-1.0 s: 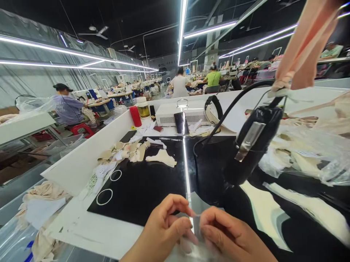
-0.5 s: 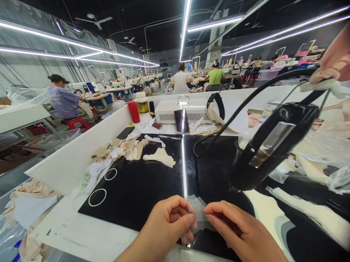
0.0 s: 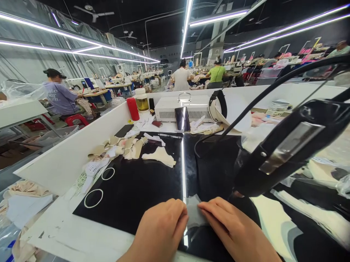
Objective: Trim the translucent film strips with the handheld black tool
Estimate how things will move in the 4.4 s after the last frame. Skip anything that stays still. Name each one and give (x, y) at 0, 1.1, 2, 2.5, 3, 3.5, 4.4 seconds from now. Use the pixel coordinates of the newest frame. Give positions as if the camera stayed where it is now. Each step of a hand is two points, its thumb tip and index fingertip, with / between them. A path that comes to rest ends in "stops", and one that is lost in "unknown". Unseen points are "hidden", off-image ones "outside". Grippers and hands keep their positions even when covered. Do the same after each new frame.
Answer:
black handheld cutting tool: (290, 148) (290, 148) (290, 148) (290, 148) (290, 148) (290, 148) (240, 158)
translucent film strip: (193, 214) (192, 215) (196, 209) (197, 210) (196, 209) (205, 218) (207, 220)
left hand: (180, 214)/(182, 223) (183, 214)/(185, 218) (200, 226)/(198, 218) (203, 228)/(200, 216) (205, 229)/(200, 214) (219, 242)/(203, 223) (215, 242)/(204, 224)

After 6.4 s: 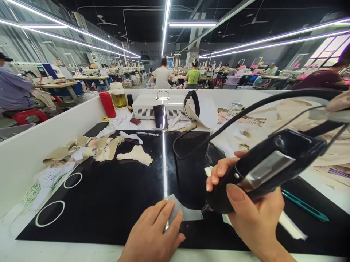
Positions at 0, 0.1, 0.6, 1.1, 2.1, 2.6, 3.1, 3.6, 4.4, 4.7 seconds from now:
black handheld cutting tool: (264, 169) (263, 169) (272, 174) (273, 171) (199, 174) (187, 176) (193, 180) (192, 182) (199, 176) (196, 177)
translucent film strip: (181, 211) (181, 211) (181, 211) (179, 213) (157, 226) (154, 231) (152, 233) (152, 234) (156, 228) (157, 229)
left hand: (183, 233)/(180, 215) (183, 233)/(179, 214) (183, 232)/(180, 215) (179, 233)/(178, 213) (150, 247)/(155, 233) (144, 250)/(155, 235) (145, 251)/(152, 238) (144, 243)/(152, 227) (154, 236)/(154, 222) (151, 234)/(154, 234)
right hand: (228, 181)/(239, 156) (227, 181)/(239, 156) (231, 181)/(240, 159) (231, 180)/(240, 157) (162, 196)/(176, 166) (149, 199)/(164, 168) (153, 204)/(167, 172) (153, 207)/(167, 173) (163, 196)/(177, 167) (158, 200)/(174, 170)

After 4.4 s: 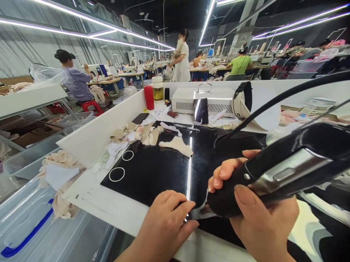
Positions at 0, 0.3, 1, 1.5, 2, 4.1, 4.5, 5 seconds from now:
black handheld cutting tool: (279, 172) (276, 173) (276, 177) (276, 177) (271, 180) (279, 162) (295, 156) (278, 157)
translucent film strip: (199, 212) (200, 213) (200, 213) (197, 214) (195, 215) (210, 206) (218, 207) (215, 207)
left hand: (197, 217)/(196, 207) (194, 215)/(195, 216) (191, 220)/(196, 214) (190, 223)/(195, 218) (188, 222)/(195, 218) (194, 198)/(196, 195) (206, 217)/(216, 194) (207, 233)/(213, 195)
right hand: (234, 181)/(247, 158) (229, 183)/(242, 160) (228, 187)/(239, 163) (226, 188)/(237, 164) (223, 188)/(234, 166) (243, 165)/(264, 150) (250, 160)/(267, 146) (241, 162)/(255, 146)

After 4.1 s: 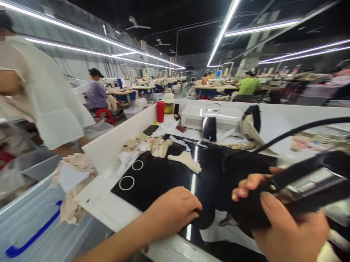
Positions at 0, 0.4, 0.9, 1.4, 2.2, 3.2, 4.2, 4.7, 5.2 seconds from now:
black handheld cutting tool: (293, 191) (308, 186) (290, 185) (327, 206) (295, 188) (295, 203) (346, 209) (330, 200) (304, 184)
translucent film strip: (220, 230) (229, 233) (225, 232) (225, 233) (227, 234) (215, 242) (219, 225) (215, 218) (213, 214)
left hand: (202, 218)/(205, 216) (215, 242)/(227, 218) (217, 261)/(223, 219) outside/(227, 218) outside/(228, 216) outside/(231, 218) (199, 228)/(199, 228) (194, 198)/(198, 201) (200, 195)/(207, 194)
right hand: (256, 189)/(277, 176) (263, 185)/(280, 173) (254, 186)/(267, 171) (272, 203)/(286, 185) (252, 184)/(268, 173) (253, 203)/(260, 186) (288, 201)/(305, 186) (272, 193)/(285, 188) (258, 181)/(276, 178)

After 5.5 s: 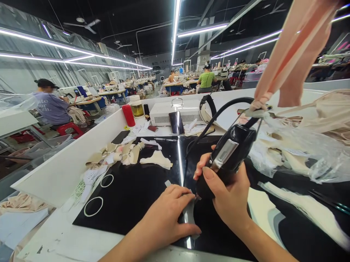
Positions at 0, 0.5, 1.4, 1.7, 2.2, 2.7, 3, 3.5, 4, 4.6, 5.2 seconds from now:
black handheld cutting tool: (226, 158) (226, 161) (234, 171) (235, 177) (242, 182) (251, 176) (254, 164) (238, 180) (239, 179) (239, 168) (237, 171)
translucent film strip: (188, 210) (188, 213) (189, 214) (189, 215) (188, 211) (189, 207) (191, 219) (192, 218) (192, 219) (193, 207) (190, 207)
left hand: (201, 238)/(198, 201) (202, 249)/(200, 200) (203, 250)/(201, 201) (203, 250)/(201, 200) (201, 245)/(201, 204) (180, 215)/(186, 215) (184, 218)/(190, 220) (192, 235)/(198, 219) (191, 232)/(199, 218) (191, 239)/(199, 218) (191, 244)/(199, 218)
right hand: (200, 165)/(213, 156) (201, 169)/(212, 157) (206, 178)/(215, 164) (209, 184)/(214, 169) (214, 191)/(219, 171) (220, 184)/(229, 165) (221, 172)/(234, 157) (208, 191)/(214, 175) (209, 191)/(215, 177) (209, 176)/(220, 164) (206, 182)/(217, 166)

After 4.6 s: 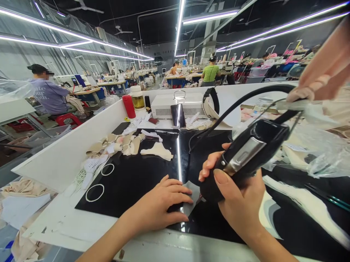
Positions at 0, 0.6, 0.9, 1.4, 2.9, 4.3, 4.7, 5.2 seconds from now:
black handheld cutting tool: (243, 159) (242, 161) (238, 164) (238, 170) (251, 153) (267, 144) (258, 145) (263, 145)
left hand: (188, 225)/(197, 207) (188, 229)/(197, 206) (190, 230)/(199, 206) (190, 233)/(199, 207) (201, 224)/(204, 191) (208, 207)/(212, 185) stops
right hand: (212, 166)/(223, 155) (209, 171)/(220, 156) (207, 171)/(216, 165) (204, 180)/(213, 162) (219, 158)/(233, 152) (233, 149)/(245, 145) (228, 149)/(241, 144) (234, 146)/(246, 141)

